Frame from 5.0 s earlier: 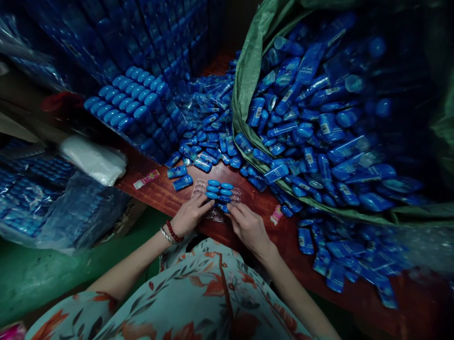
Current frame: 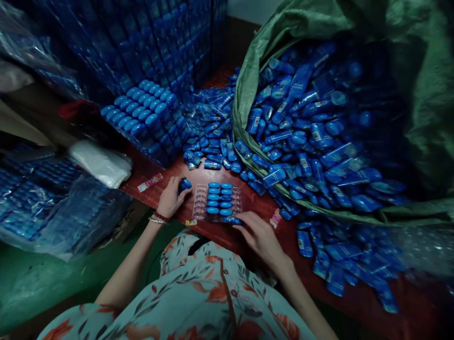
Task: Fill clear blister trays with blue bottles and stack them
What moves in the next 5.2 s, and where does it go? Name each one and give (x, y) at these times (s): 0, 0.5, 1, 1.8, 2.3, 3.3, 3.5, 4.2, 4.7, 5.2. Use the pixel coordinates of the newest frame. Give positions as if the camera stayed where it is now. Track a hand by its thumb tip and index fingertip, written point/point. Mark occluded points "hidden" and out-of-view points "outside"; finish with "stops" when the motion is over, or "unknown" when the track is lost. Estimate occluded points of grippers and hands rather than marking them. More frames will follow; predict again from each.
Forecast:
blue bottle: (231, 220) (227, 220) (228, 218) (223, 213) hidden hidden hidden hidden hidden hidden
blue bottle: (184, 185) (186, 189) (187, 194) (211, 211) hidden hidden hidden hidden hidden hidden
blue bottle: hidden (195, 156) (188, 180) (188, 180) (188, 180) (188, 180) (188, 180) (188, 180) (188, 180) hidden
blue bottle: hidden hidden hidden hidden hidden (189, 160) (190, 167) (188, 168) (188, 160) (202, 181)
blue bottle: hidden hidden hidden hidden hidden (211, 158) (210, 161) (216, 171) (221, 179) (221, 179)
blue bottle: hidden hidden hidden hidden hidden hidden hidden (205, 156) (243, 166) (245, 189)
left hand: (191, 189)/(187, 179) (199, 158)/(190, 148) (186, 198)/(183, 188) (209, 226)/(214, 224) (197, 208)/(206, 197) (190, 166)/(188, 159) (191, 173)/(188, 165) (191, 175)/(190, 162) (191, 169)/(192, 156) (193, 185)/(203, 180)
right hand: (240, 226)/(235, 220) (232, 227)/(225, 217) (233, 223)/(226, 216) (222, 225)/(216, 222) (233, 196)/(226, 190) (218, 164)/(212, 158) (218, 166)/(213, 162) (207, 163)/(206, 153) (243, 169)/(241, 164) (248, 191)/(251, 187)

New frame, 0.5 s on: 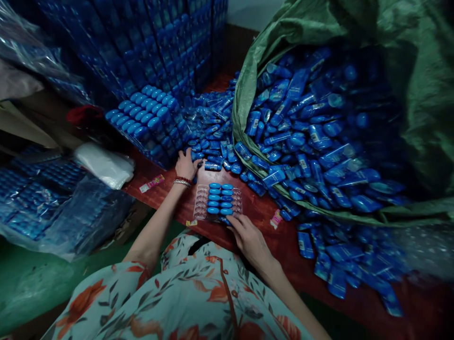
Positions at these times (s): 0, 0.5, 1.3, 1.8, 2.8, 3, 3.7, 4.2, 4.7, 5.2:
blue bottle: (186, 190) (188, 195) (211, 212) hidden hidden hidden hidden hidden hidden hidden
blue bottle: (195, 158) (188, 180) (188, 180) (188, 180) (188, 180) (188, 180) (188, 180) (188, 180) hidden hidden
blue bottle: hidden hidden hidden hidden (189, 161) (190, 168) (188, 169) (188, 162) (202, 182) (205, 184)
blue bottle: hidden hidden hidden hidden (211, 160) (210, 163) (216, 172) (221, 180) stops
blue bottle: hidden hidden hidden hidden hidden hidden (205, 158) (242, 167) (244, 189) (241, 192)
left hand: (199, 160)/(191, 150) (186, 198)/(183, 189) (209, 226)/(214, 225) (197, 208)/(206, 198) (191, 168)/(189, 161) (191, 174)/(189, 166) (191, 176)/(190, 164) (192, 170)/(192, 157) (194, 186)/(203, 182) (197, 189)/(205, 188)
right hand: (232, 227)/(225, 218) (233, 223)/(226, 216) (222, 226)/(216, 223) (232, 197)/(225, 190) (218, 165)/(212, 159) (218, 167)/(213, 164) (207, 164)/(206, 155) (241, 170)/(240, 165) (247, 192)/(250, 188) (245, 196)/(242, 193)

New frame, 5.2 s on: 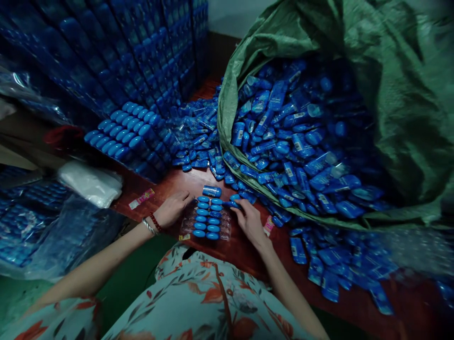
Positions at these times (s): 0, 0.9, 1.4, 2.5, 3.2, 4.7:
blue bottle: hidden (179, 197) (169, 197) (186, 214) (190, 212) hidden
blue bottle: (211, 191) (211, 191) (228, 187) (224, 218) (228, 219) hidden
blue bottle: hidden hidden hidden (237, 203) (234, 202) (228, 226)
blue bottle: hidden hidden hidden hidden (221, 172) (188, 222)
left hand: (187, 203)/(195, 201) (178, 199)/(182, 188) (173, 201)/(172, 194) (183, 218)/(192, 215) (214, 178)/(220, 179) (185, 227)/(194, 221)
right hand: (235, 207)/(232, 204) (228, 201)/(224, 199) (233, 195)/(228, 189) (231, 223)/(223, 225) (238, 206)/(237, 195) (233, 233)/(225, 231)

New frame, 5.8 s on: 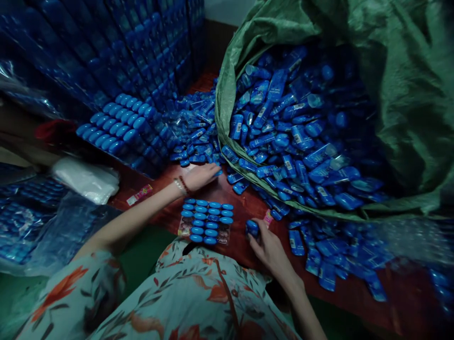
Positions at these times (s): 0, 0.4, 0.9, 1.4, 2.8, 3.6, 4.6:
blue bottle: (253, 228) (227, 232) (226, 234) (225, 228) hidden hidden hidden
blue bottle: (216, 174) (163, 213) (183, 221) (186, 221) hidden hidden hidden
blue bottle: hidden hidden hidden hidden (178, 187) (172, 233) (184, 225)
blue bottle: hidden hidden hidden hidden (248, 231) (241, 237) (239, 236)
left hand: (215, 177)/(217, 173) (160, 217)/(158, 210) (175, 230)/(186, 219) (181, 228)/(194, 217) (179, 192)/(178, 182) (172, 236)/(171, 226) (174, 240)/(188, 229)
right hand: (249, 234)/(247, 224) (234, 235)/(224, 227) (236, 238)/(226, 232) (229, 232)/(224, 230) (250, 229)/(249, 217) (245, 248)/(245, 232) (244, 241)/(243, 233)

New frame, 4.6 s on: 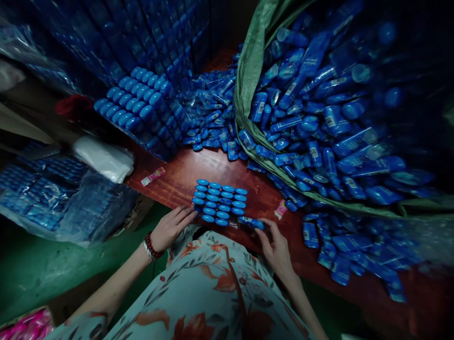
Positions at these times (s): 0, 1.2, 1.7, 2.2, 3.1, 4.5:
blue bottle: (250, 223) (237, 213) hidden hidden hidden hidden
blue bottle: hidden hidden (226, 165) (192, 174) (179, 212) (195, 211)
blue bottle: hidden (253, 165) (253, 190) (253, 195) (263, 214) (236, 216)
left hand: (187, 220)/(200, 211) (211, 168)/(218, 164) (225, 170)/(231, 160) (194, 179)/(202, 169) (176, 215)/(175, 208) (193, 218)/(201, 212)
right hand: (256, 228)/(255, 220) (262, 183)/(254, 169) (259, 203)/(253, 192) (253, 203)/(257, 191) (263, 221)/(263, 213) (235, 223)/(229, 221)

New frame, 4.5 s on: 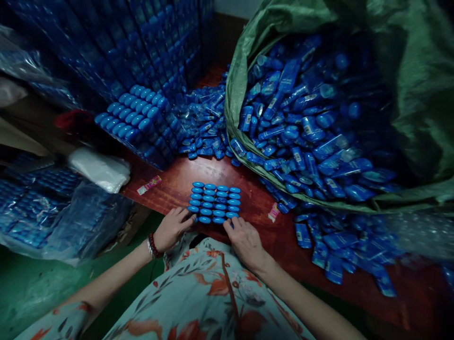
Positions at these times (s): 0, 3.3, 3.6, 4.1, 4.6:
clear blister tray: (214, 204) (100, 98) stops
bunch of blue bottles: hidden (198, 132) (198, 132) (190, 128) (203, 155)
left hand: (190, 224)/(197, 219) (189, 156)/(181, 151) (184, 152)/(177, 149) (186, 145)/(180, 145) (187, 148)/(185, 145)
right hand: (230, 228)/(225, 227) (350, 184)/(364, 172) (191, 102)/(189, 109) (170, 105)/(174, 103) (186, 128)/(191, 124)

